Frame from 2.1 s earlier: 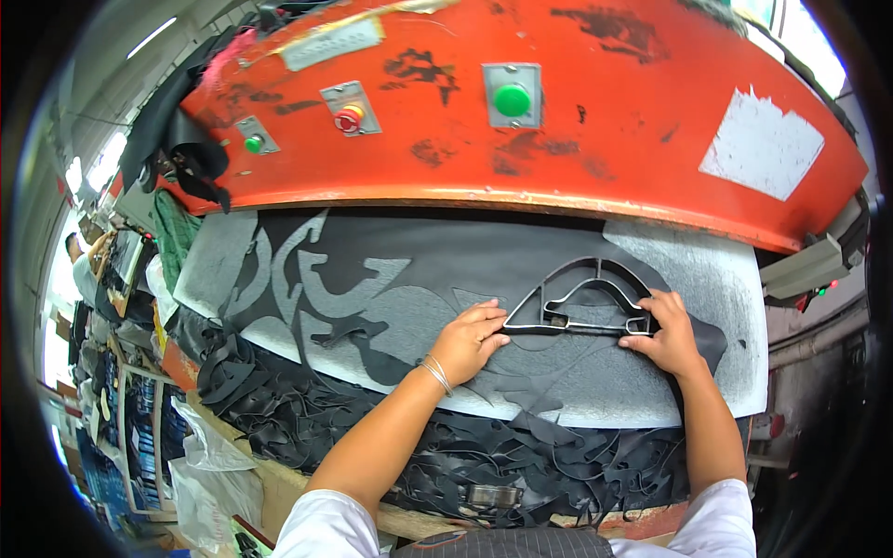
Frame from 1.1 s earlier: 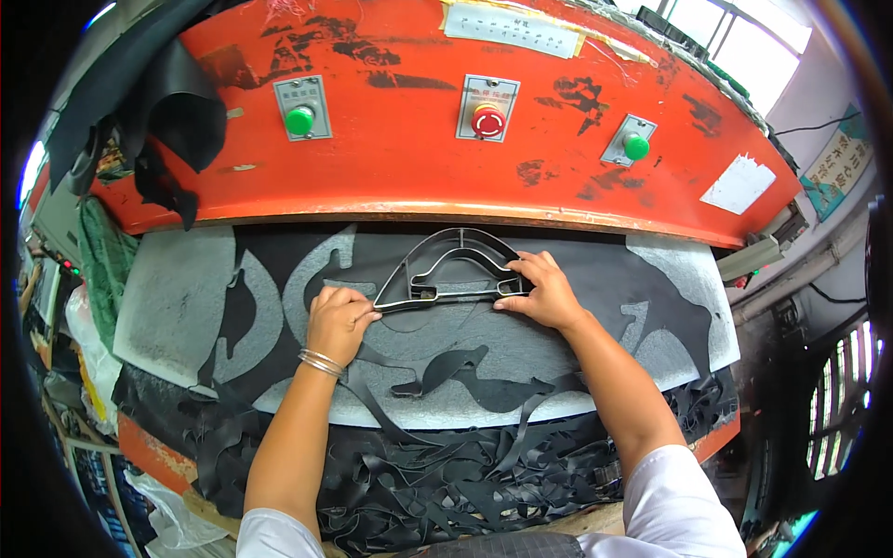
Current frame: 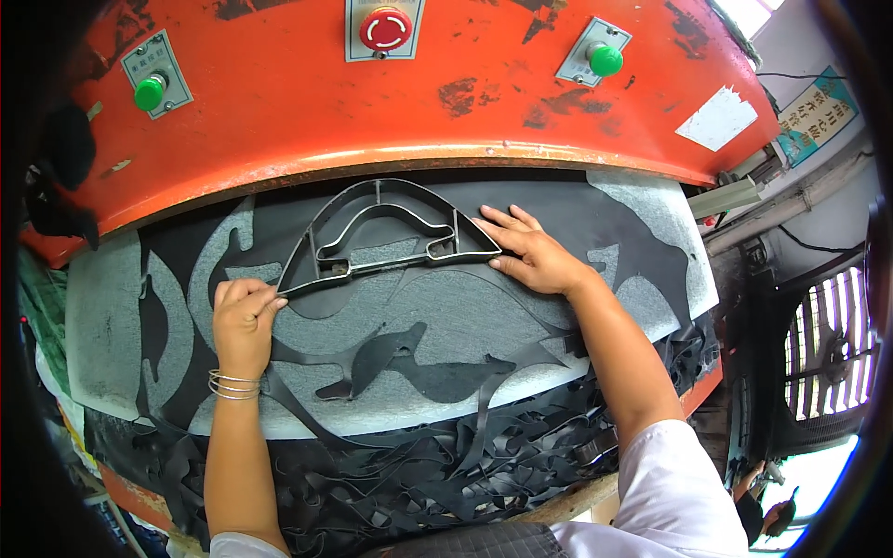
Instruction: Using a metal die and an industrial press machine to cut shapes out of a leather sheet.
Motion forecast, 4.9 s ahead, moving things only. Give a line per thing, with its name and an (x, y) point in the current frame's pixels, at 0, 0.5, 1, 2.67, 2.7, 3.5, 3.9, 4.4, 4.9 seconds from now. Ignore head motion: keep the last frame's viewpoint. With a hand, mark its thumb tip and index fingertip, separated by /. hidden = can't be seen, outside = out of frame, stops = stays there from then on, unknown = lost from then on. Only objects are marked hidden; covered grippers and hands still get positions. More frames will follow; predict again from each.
large arch-shaped metal die: (384, 237) (383, 246) hidden (376, 232) (382, 232) (644, 316) (655, 334) (688, 312) (584, 252)
sliding press table with white cutting board: (398, 314) (381, 313) (413, 275) stops
left hand: (279, 302)/(273, 292) (282, 312)/(275, 301) (132, 312)/(148, 311) (232, 286)/(236, 257) (239, 287)/(244, 259) (254, 295)/(257, 272) (511, 262)/(495, 227) (500, 281)/(482, 250) (498, 281)/(487, 259)
right hand: (495, 265)/(473, 222) (497, 270)/(476, 227) (692, 149)/(731, 124) (312, 287)/(302, 247) (319, 286)/(308, 247) (623, 360)/(618, 339) (640, 359)/(641, 326) (667, 355)/(685, 312) (626, 286)/(611, 262)

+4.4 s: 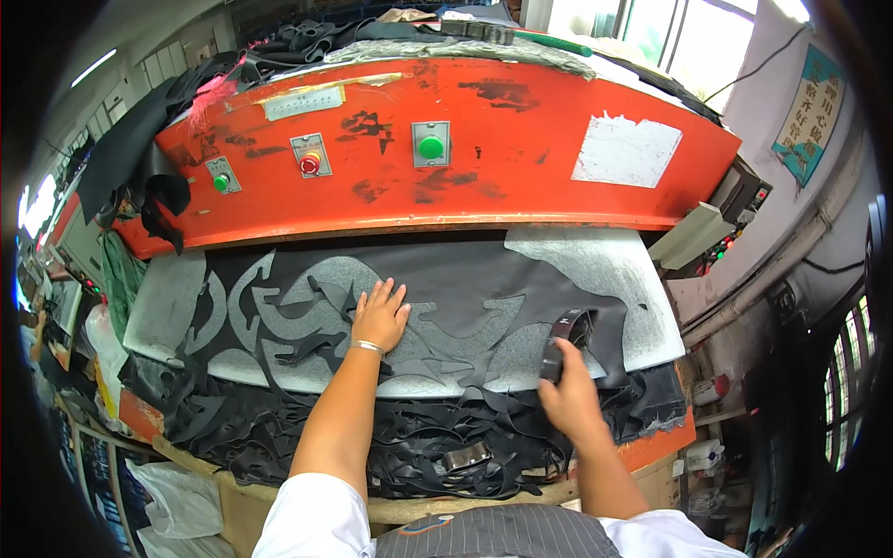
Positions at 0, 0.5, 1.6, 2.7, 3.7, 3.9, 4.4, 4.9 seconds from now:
large arch-shaped metal die: (565, 342) (449, 281) (442, 259) (422, 263) hidden hidden hidden (420, 271)
sliding press table with white cutting board: (405, 318) (405, 318) (405, 318) (405, 318) (405, 318) (405, 318) (397, 310) (365, 318)
left hand: (408, 308)/(402, 287) (404, 307)/(403, 293) (410, 290)/(394, 269) (402, 292)/(389, 271) (214, 304)/(181, 276) (218, 305)/(195, 273) (389, 494)/(385, 493) (389, 418)/(384, 415)
right hand: (542, 383)/(558, 340) (505, 318)/(473, 292) (478, 278)/(506, 232) (479, 277)/(500, 243) (440, 249)/(464, 245) (434, 288)/(459, 282) (456, 505)/(454, 488) (445, 402)/(445, 387)

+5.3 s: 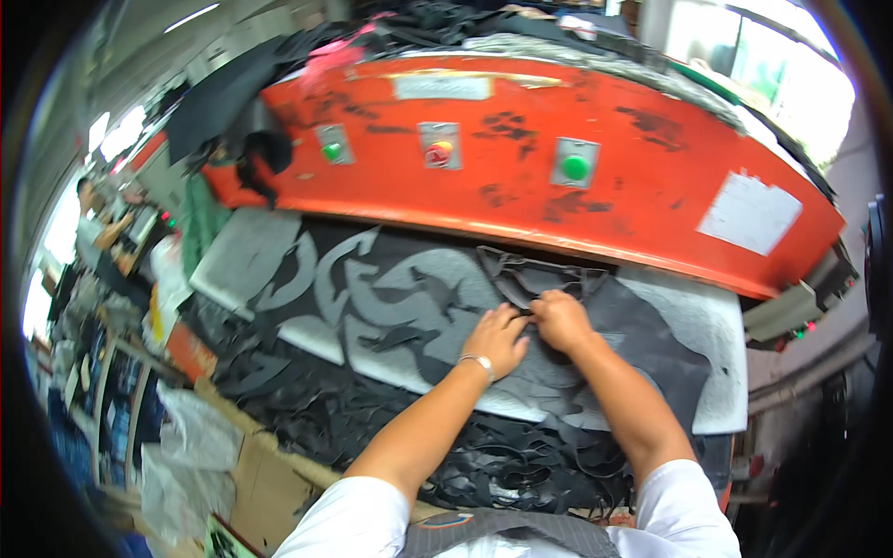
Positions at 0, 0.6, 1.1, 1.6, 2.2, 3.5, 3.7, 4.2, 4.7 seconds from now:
large arch-shaped metal die: (541, 279) (593, 322) (567, 438) (418, 441) (471, 76) hidden hidden hidden hidden
stack of cut black leather pieces: (258, 370) (258, 370) (258, 370) (258, 370) (258, 370) (199, 370) (169, 400) outside outside
arch-shaped black leather cut-out: hidden hidden hidden (400, 437) (165, 328) hidden hidden hidden hidden
left hand: (526, 343)/(525, 319) (535, 353)/(530, 330) (572, 431)/(577, 414) (377, 443)/(384, 445) (174, 335)/(166, 322) (154, 347)/(164, 341) (132, 391)/(140, 385) outside (296, 557)/(304, 557)
right hand: (535, 321)/(538, 317) (624, 383)/(632, 367) (579, 488)/(584, 464) (446, 462)/(461, 447) (441, 121)/(456, 92) (299, 326)/(281, 307) (271, 382)/(259, 367) (407, 399)/(390, 380) (546, 461)/(555, 430)

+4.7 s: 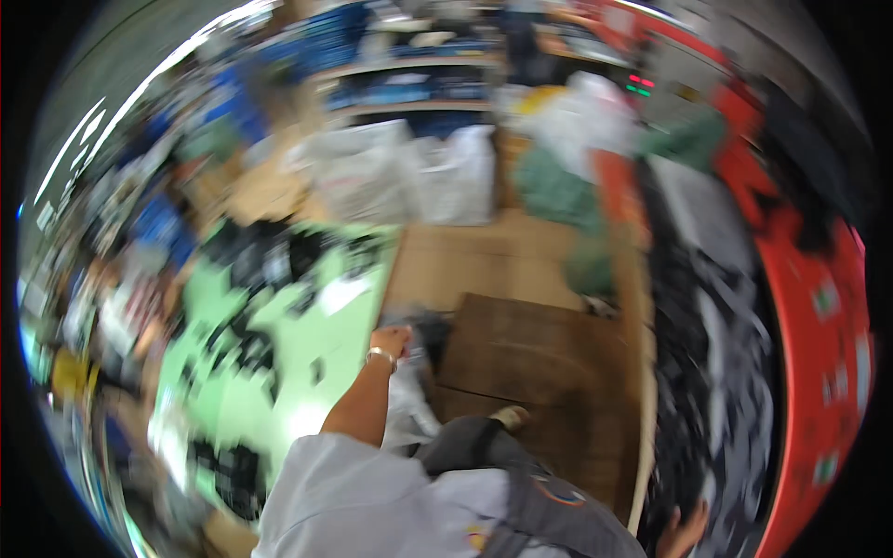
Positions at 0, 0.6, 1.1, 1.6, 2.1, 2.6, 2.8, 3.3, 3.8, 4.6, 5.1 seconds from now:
small curved metal die: hidden (667, 489) (675, 490) (699, 497) (728, 387) (724, 394) (724, 395) (767, 363) (749, 381) (724, 403) (714, 275)
sliding press table with white cutting board: (726, 349) (726, 349) (726, 349) (726, 349) (726, 349) (726, 375) (726, 368) (756, 336) (701, 351) (699, 331) (699, 331)
left hand: (409, 324)/(407, 330) (667, 430)/(684, 415) (694, 400)/(705, 397) (729, 383)/(728, 379) (708, 389)/(720, 377) (711, 387)/(715, 378) (712, 386)/(715, 379) (777, 246)/(771, 248) (643, 379)/(640, 376) (686, 282)/(687, 279) (690, 262)/(697, 250)
right hand: (675, 503)/(700, 494) (645, 496)/(668, 493) (667, 486)/(674, 490) (690, 496)/(699, 495) (729, 391)/(727, 390) (713, 407)/(731, 399) (712, 407)/(728, 399) (798, 435)/(810, 452) (710, 427)/(727, 429) (715, 413)/(729, 412) (707, 281)/(720, 279)

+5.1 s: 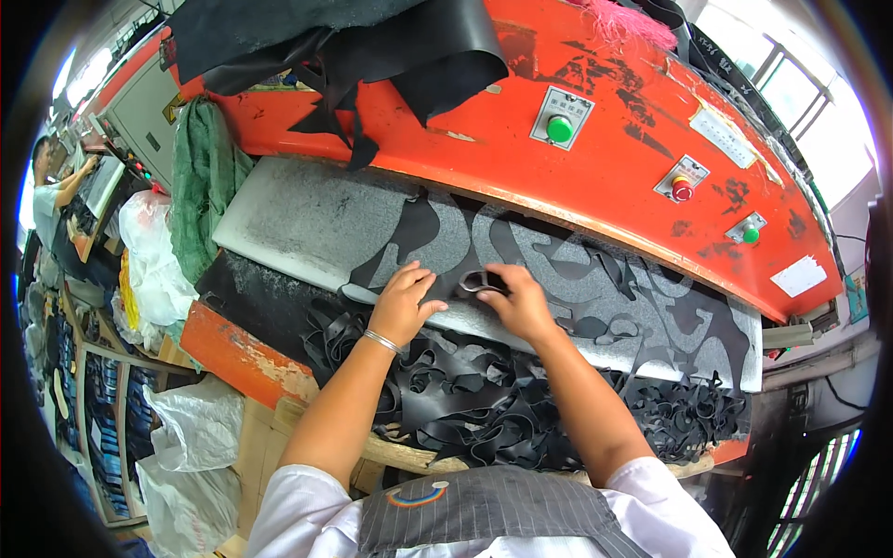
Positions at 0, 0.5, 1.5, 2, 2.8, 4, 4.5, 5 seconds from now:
small curved metal die: (481, 283) (456, 283) (462, 286) (464, 288) (420, 216) hidden (396, 218) (418, 190)
sliding press table with white cutting board: (523, 272) (523, 272) (501, 332) (516, 298) (516, 298) (516, 298) (539, 280) (561, 292)
left hand: (443, 307)/(430, 276) (436, 301)/(428, 282) (433, 453)/(418, 458) (433, 428)/(417, 428) (424, 311)/(423, 287) (445, 421)/(429, 426) (419, 430)/(403, 435) (422, 325)/(420, 271)
right hand: (484, 299)/(491, 271) (536, 295)/(568, 249) (611, 358)/(633, 331) (472, 303)/(483, 265) (409, 227)/(437, 212) (768, 288)/(778, 290) (398, 225)/(423, 219) (420, 208)/(428, 199)

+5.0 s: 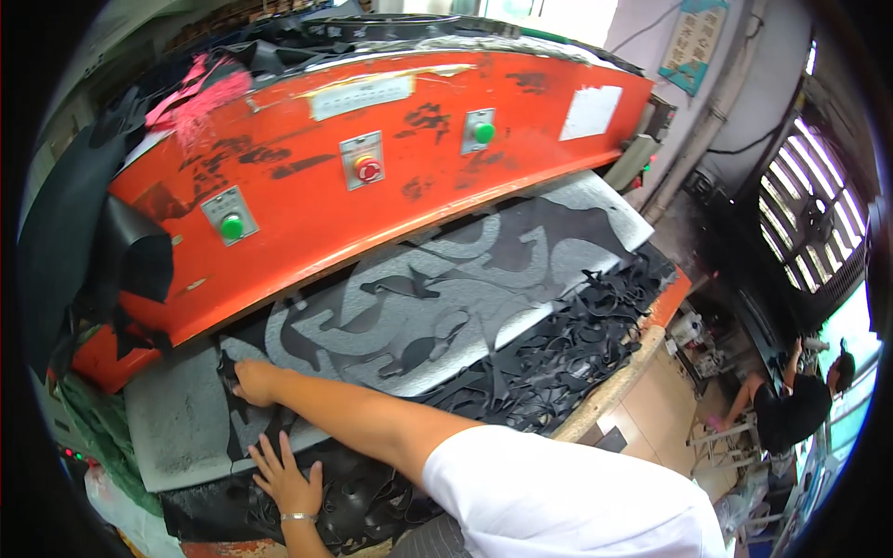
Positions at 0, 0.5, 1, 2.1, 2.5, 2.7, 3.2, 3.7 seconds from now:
small curved metal die: (230, 374) (490, 267) (495, 265) (528, 254) (528, 254) (528, 254) (509, 252) (520, 245)
sliding press table with white cutting board: (405, 321) (405, 321) (405, 321) (405, 321) (443, 319) (446, 309) (467, 302) (467, 302)
left hand: (317, 474)/(278, 438) (343, 523)/(308, 505) (501, 466)/(462, 455) (525, 435)/(519, 441) (554, 441)/(549, 442) (555, 434)/(545, 438) (489, 278)/(476, 280) (499, 289)/(489, 291)
right hand: (237, 392)/(240, 377) (496, 276)/(490, 257) (514, 282)/(508, 250) (580, 376)/(580, 362) (584, 423)/(584, 395) (583, 400)/(580, 383) (504, 263)/(503, 257) (515, 260)/(513, 239)

